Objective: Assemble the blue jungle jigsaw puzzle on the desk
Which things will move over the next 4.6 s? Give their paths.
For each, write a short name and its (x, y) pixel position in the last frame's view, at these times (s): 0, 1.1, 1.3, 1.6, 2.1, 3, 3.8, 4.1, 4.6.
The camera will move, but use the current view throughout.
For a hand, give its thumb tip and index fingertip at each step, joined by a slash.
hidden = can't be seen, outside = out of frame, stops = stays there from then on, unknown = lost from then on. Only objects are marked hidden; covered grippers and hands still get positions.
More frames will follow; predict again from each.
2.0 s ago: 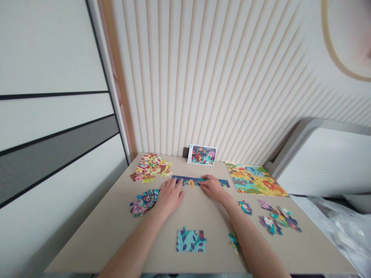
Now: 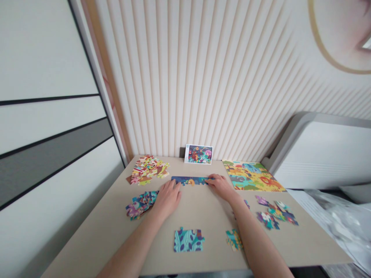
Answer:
teal puzzle piece with white flower: (267, 220) (267, 220) (267, 220) (267, 220) (267, 220) (267, 220) (267, 220) (269, 219) (257, 220)
left hand: (179, 192)/(181, 183) (179, 190)/(181, 185) (178, 190)/(180, 184) (185, 211)/(190, 205) (185, 269)/(197, 251) (180, 191)/(180, 184) (179, 211)/(182, 202) (172, 245)/(180, 227) (171, 245)/(179, 227)
right hand: (210, 184)/(204, 182) (228, 180)/(224, 180) (228, 180)/(225, 179) (238, 207)/(232, 203) (236, 258)/(229, 245) (245, 254)/(239, 240) (247, 255)/(240, 241) (268, 239)/(268, 226) (276, 231)/(276, 220)

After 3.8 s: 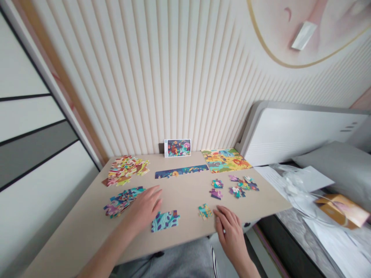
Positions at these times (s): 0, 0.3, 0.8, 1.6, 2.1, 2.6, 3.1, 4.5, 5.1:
navy puzzle piece with orange spot: hidden hidden hidden (254, 189) (252, 190) (186, 194) (164, 183) (159, 182) (159, 181)
teal puzzle piece with white flower: (237, 192) (237, 191) (228, 193) stops
left hand: (160, 200)/(163, 192) (155, 230)/(162, 213) (154, 230)/(161, 214) (155, 229)/(160, 214) (155, 229)/(161, 215) (156, 222)/(159, 206) (161, 189)/(162, 181) (157, 186)/(157, 180) (156, 186)/(157, 180)
right hand: (219, 221)/(214, 212) (236, 206)/(236, 196) (242, 198)/(243, 191) (255, 192)/(256, 188) (251, 192)/(255, 188) (189, 198)/(184, 189) (165, 189)/(161, 179) (165, 184)/(161, 183) (164, 184)/(160, 184)

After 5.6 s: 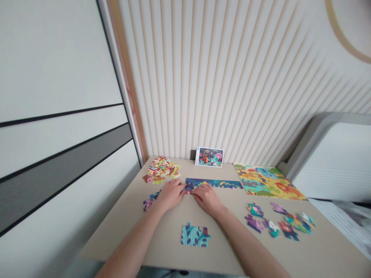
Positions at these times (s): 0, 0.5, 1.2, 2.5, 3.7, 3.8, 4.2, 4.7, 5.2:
navy puzzle piece with red figure: (289, 231) (289, 231) (287, 231) (206, 207) (188, 198) stops
left hand: (184, 191)/(188, 186) (183, 191)/(187, 186) (178, 192)/(187, 188) (199, 217)/(204, 204) (185, 205)/(187, 198) (185, 204)/(187, 199) (185, 204)/(189, 198) stops
right hand: (195, 195)/(192, 195) (211, 208)/(205, 206) (285, 239)/(288, 236) (213, 215)/(209, 201) (192, 205)/(191, 203) (193, 205)/(192, 203) (193, 204)/(192, 204) (206, 201)/(203, 202) (205, 203)/(203, 204)

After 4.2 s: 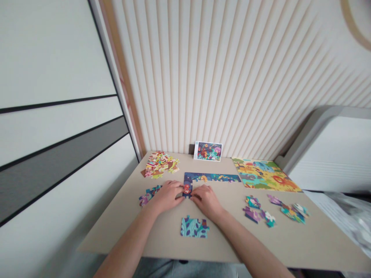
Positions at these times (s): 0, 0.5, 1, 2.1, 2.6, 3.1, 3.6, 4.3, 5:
teal puzzle piece with pink flower: (253, 202) (253, 202) (253, 202) (253, 202) (253, 202) (253, 202) (253, 202) (255, 203) (260, 205)
right hand: (191, 198)/(191, 197) (205, 194)/(202, 195) (204, 196)/(201, 198) (260, 230)/(255, 227) (275, 238)/(272, 226) (284, 225)/(280, 219) (276, 221)/(273, 214) (262, 203)/(265, 199) (254, 207)/(254, 198)

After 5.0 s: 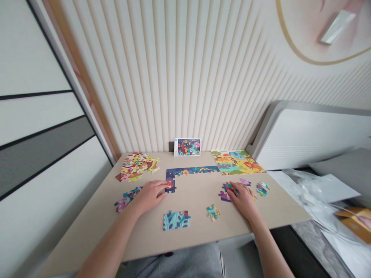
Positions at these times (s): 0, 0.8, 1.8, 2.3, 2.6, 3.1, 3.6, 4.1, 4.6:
red and teal puzzle piece: (228, 187) (198, 182) (171, 202) stops
right hand: (229, 190)/(229, 183) (201, 180)/(201, 180) (177, 201)/(176, 199) stops

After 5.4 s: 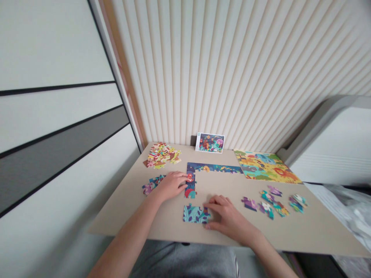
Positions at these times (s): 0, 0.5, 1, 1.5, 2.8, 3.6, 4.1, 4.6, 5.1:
teal leaf-pattern puzzle section: (197, 214) (196, 210) (196, 209) (196, 210) (195, 208) (196, 204) stops
left hand: (188, 185)/(191, 181) (188, 185)/(191, 180) (187, 186)/(191, 180) (187, 186)/(191, 181) (187, 186)/(191, 180) (190, 191)/(191, 181) (189, 198)/(192, 180) stops
right hand: (207, 227)/(203, 208) (203, 219)/(202, 210) (202, 218)/(202, 209) (202, 219)/(201, 210) (193, 218)/(189, 204) (193, 212)/(190, 207) (196, 213)/(190, 207) (227, 213)/(220, 210) (226, 212)/(220, 209)

